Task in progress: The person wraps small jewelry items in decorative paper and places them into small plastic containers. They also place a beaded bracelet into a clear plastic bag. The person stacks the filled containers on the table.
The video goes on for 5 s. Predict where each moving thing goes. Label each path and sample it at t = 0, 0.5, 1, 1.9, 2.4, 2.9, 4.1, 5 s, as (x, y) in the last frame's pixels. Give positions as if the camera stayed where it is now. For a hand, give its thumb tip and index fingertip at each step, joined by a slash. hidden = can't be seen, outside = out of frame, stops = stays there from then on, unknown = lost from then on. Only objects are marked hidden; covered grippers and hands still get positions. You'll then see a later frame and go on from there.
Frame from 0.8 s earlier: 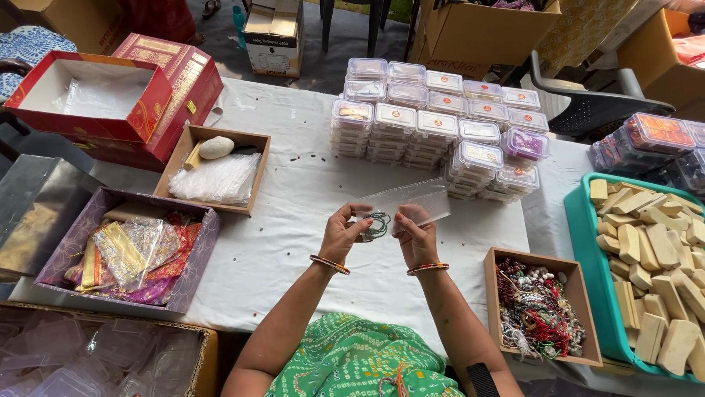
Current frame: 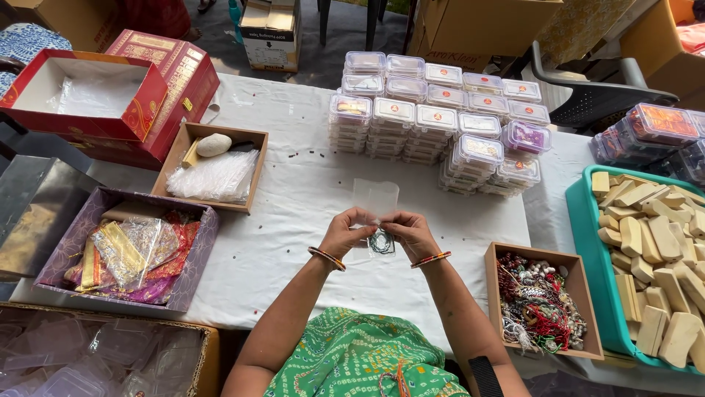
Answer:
clear plastic bag with dark corded jewelry: (379, 229) (362, 234) (374, 225) (369, 233) (363, 225) (328, 227) (285, 227) (285, 227)
empty clear plastic bag: (152, 240) (152, 240) (152, 240) (152, 240) (152, 240) (152, 240) (144, 234) (174, 151)
left hand: (375, 226)/(373, 218) (359, 225)/(362, 217) (376, 226)/(376, 209) (360, 222)/(362, 221) (361, 222)/(353, 215) (324, 226)/(317, 199) (136, 243)/(129, 226) (193, 160)/(191, 160)
right hand: (386, 224)/(383, 220) (381, 236)/(376, 221) (385, 227)/(387, 224) (384, 223)/(375, 215) (373, 227)/(373, 206) (345, 224)/(337, 212) (290, 221)/(288, 215) (291, 220)/(289, 214)

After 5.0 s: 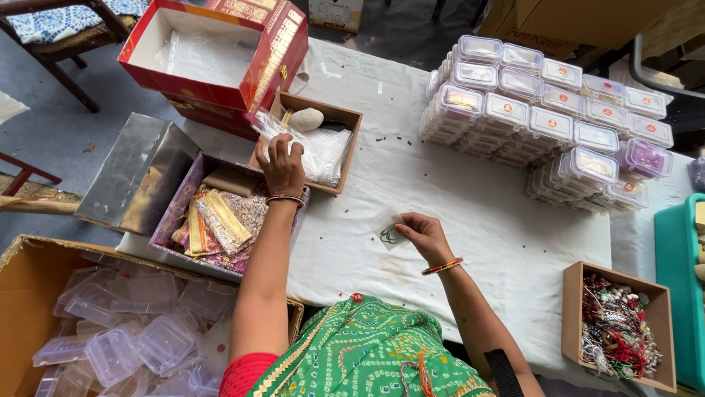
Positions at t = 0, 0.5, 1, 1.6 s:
clear plastic bag with dark corded jewelry: (390, 232) (434, 242) (408, 235) (421, 242)
empty clear plastic bag: (282, 137) (301, 152) hidden hidden
gold decorative wrapping piece: (224, 219) (224, 219) (208, 214) (248, 155)
left hand: (299, 147)/(298, 148) (272, 183)/(254, 168) (226, 226)/(203, 209) (234, 165)/(229, 162)
right hand: (398, 226)/(394, 218) (444, 239)/(442, 231) (420, 232)/(416, 225) (433, 240)/(428, 232)

